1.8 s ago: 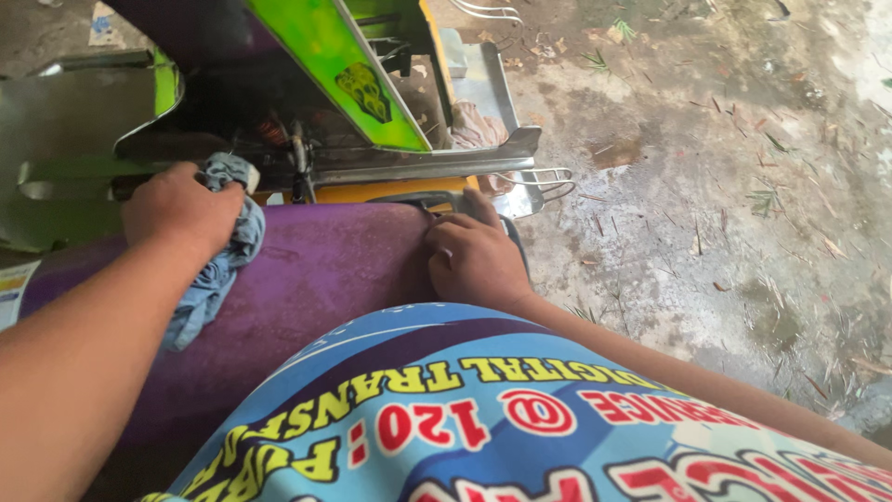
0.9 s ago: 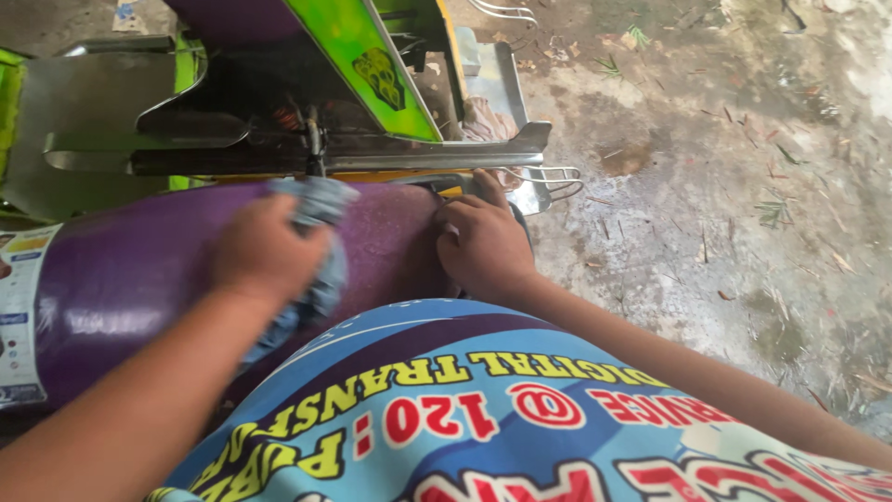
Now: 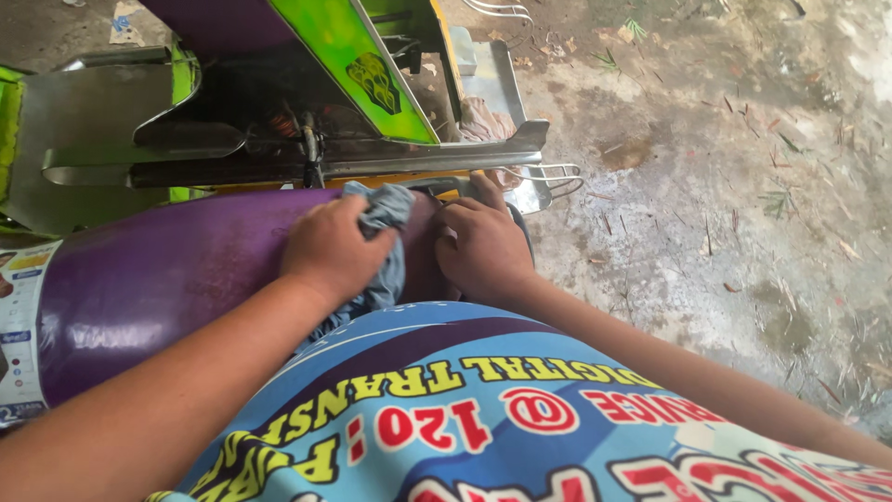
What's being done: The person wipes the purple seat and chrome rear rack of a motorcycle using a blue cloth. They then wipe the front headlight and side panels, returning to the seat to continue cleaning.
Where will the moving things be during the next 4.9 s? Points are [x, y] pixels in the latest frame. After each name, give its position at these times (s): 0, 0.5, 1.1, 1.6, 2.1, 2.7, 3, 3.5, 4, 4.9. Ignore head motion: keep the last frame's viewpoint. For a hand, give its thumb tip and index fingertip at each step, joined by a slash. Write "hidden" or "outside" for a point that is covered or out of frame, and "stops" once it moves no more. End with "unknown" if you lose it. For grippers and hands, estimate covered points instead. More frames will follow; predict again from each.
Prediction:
blue cloth: [376, 254] [341, 251] [331, 242] [362, 245] [401, 231] [361, 251] [274, 265] [379, 268] [304, 272] [338, 278]
left hand: [394, 231]/[366, 221] [363, 191]/[334, 187] [348, 181]/[314, 174] [377, 279]/[356, 246] [420, 237]/[396, 221] [383, 184]/[357, 170] [295, 196]/[257, 189] [400, 307]/[369, 271] [321, 206]/[286, 206] [365, 240]/[332, 217]

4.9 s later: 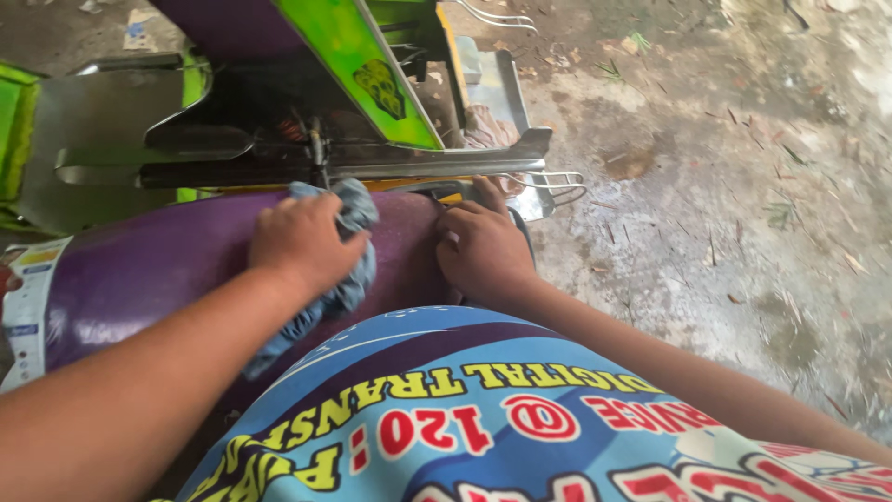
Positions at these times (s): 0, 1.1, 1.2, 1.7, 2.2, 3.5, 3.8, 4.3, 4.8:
blue cloth: [339, 272] [338, 239] [337, 238] [352, 256] [390, 255] [369, 254] [365, 255] [317, 291] [407, 233]
left hand: [365, 236]/[334, 214] [360, 175]/[332, 178] [359, 172]/[329, 174] [377, 251]/[346, 222] [406, 251]/[384, 230] [396, 208]/[369, 183] [377, 259]/[347, 242] [338, 257]/[301, 253] [421, 251]/[400, 236]

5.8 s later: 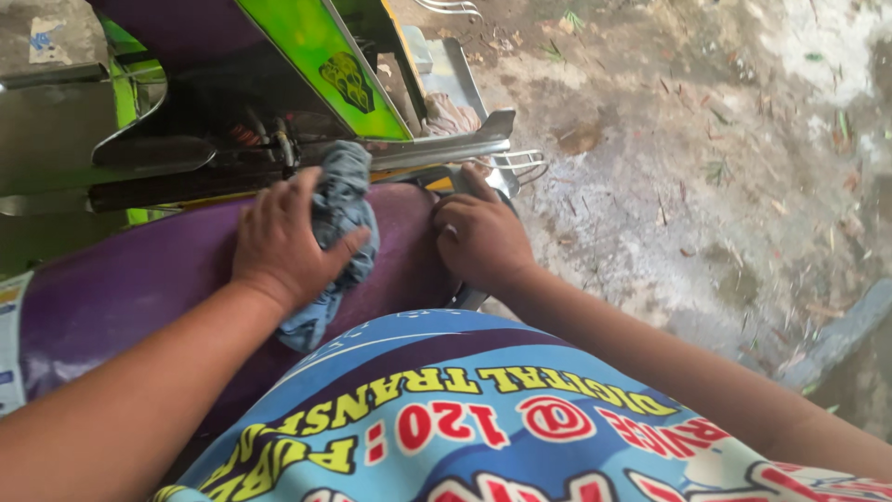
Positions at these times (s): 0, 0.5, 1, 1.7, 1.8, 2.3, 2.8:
blue cloth: [340, 240] [352, 243] [320, 218] [382, 230] [382, 231] [234, 239] [377, 225]
left hand: [363, 238]/[313, 171] [370, 290]/[358, 210] [352, 218]/[313, 162] [406, 282]/[370, 219] [410, 282]/[369, 220] [260, 212]/[187, 191] [401, 218]/[359, 184]
right hand: [448, 236]/[441, 226] [431, 248]/[426, 223] [432, 248]/[424, 226] [426, 240]/[420, 218] [429, 244]/[423, 225] [438, 254]/[425, 223] [441, 248]/[431, 233]

